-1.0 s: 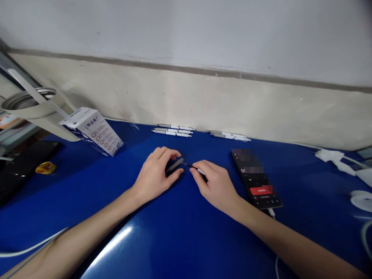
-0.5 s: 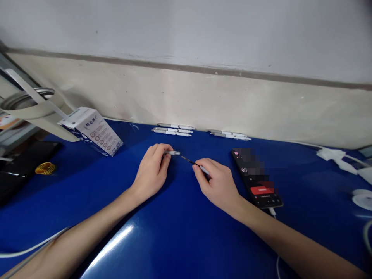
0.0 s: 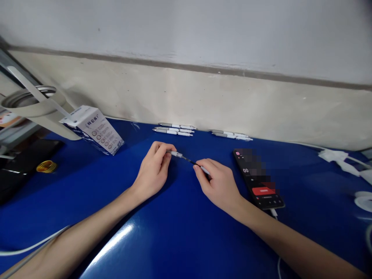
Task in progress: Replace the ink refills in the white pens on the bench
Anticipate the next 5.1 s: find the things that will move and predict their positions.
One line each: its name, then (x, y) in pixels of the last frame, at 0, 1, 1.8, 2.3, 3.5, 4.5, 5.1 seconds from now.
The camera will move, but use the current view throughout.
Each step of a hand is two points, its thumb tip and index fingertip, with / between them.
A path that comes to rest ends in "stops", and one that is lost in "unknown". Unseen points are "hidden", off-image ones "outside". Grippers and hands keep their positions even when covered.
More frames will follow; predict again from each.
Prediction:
white pen barrel with refill: (205, 170) (204, 169) (198, 169) stops
gray pen grip section: (176, 153) (178, 155) (182, 161) (186, 166) stops
left hand: (169, 153)/(176, 151) (171, 154)/(179, 151) (178, 161)/(186, 159) (182, 165)/(185, 167) (184, 170)/(187, 170) (184, 167)/(183, 162) (183, 166)/(182, 161)

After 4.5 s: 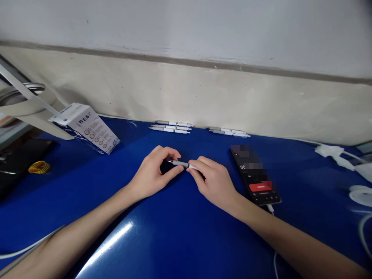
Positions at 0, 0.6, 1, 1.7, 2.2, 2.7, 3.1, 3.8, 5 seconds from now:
white pen barrel with refill: (194, 167) (194, 167) (194, 167) (193, 168) (193, 168) (194, 170) (205, 171) (216, 166) (194, 169)
gray pen grip section: (180, 164) (181, 163) (181, 163) (182, 166) (183, 166) (185, 168) (193, 166) (215, 160) (185, 167)
left hand: (181, 165)/(180, 160) (180, 164)/(179, 158) (181, 166)/(180, 160) (181, 161)/(176, 172) (180, 162)/(175, 172) (182, 168)/(178, 173) (186, 172)/(180, 168) (185, 171)/(181, 172) (182, 166)/(178, 169)
right hand: (191, 168)/(188, 169) (192, 168)/(189, 169) (192, 168)/(188, 169) (191, 169)/(188, 171) (190, 170)/(188, 172) (189, 171)/(191, 178) (190, 170)/(206, 181) (198, 162)/(212, 180) (189, 169)/(193, 177)

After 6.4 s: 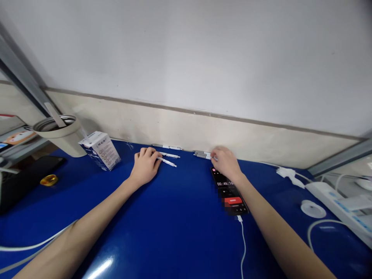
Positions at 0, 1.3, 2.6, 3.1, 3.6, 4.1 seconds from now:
white pen barrel with refill: (168, 162) (176, 181) (177, 178) stops
gray pen grip section: (159, 158) (170, 178) (171, 176) stops
left hand: (161, 158)/(162, 157) (173, 183)/(168, 186) (171, 177)/(170, 180) stops
right hand: (215, 157)/(211, 158) (176, 183)/(179, 190) (180, 181)/(175, 179) stops

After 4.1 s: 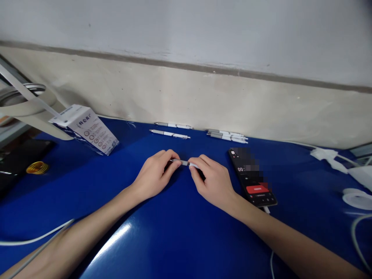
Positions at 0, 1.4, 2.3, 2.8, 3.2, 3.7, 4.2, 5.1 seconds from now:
white pen barrel with refill: (193, 165) (195, 167) (199, 168) (198, 168) (196, 169) (195, 170) (198, 169) (201, 167)
gray pen grip section: (183, 162) (180, 164) (172, 152) (177, 154) (178, 154) (180, 157) stops
left hand: (179, 162)/(178, 163) (177, 158)/(178, 160) (167, 154)/(169, 153) (178, 161)/(180, 162) (178, 162)/(179, 165) (180, 164)/(179, 166) (178, 162)/(181, 162) (173, 157)/(179, 158)

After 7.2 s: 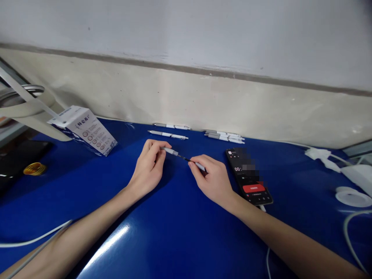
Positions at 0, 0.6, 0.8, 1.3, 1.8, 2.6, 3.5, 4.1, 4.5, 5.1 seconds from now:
white pen barrel with refill: (200, 167) (200, 166) (200, 166) (200, 167) (194, 167) (189, 168) (192, 167) stops
gray pen grip section: (171, 151) (170, 151) (171, 151) (174, 154) (179, 159) (180, 165) stops
left hand: (164, 150)/(172, 148) (162, 149)/(171, 147) (163, 149)/(171, 147) (167, 152)/(175, 149) (175, 159)/(181, 156) (178, 161)/(176, 169) (178, 162)/(179, 159) (178, 160)/(179, 158) (177, 162)/(180, 160) (178, 163)/(181, 161)
right hand: (193, 163)/(189, 164) (192, 163)/(190, 164) (192, 163)/(189, 164) (192, 164)/(189, 165) (190, 168)/(187, 166) stops

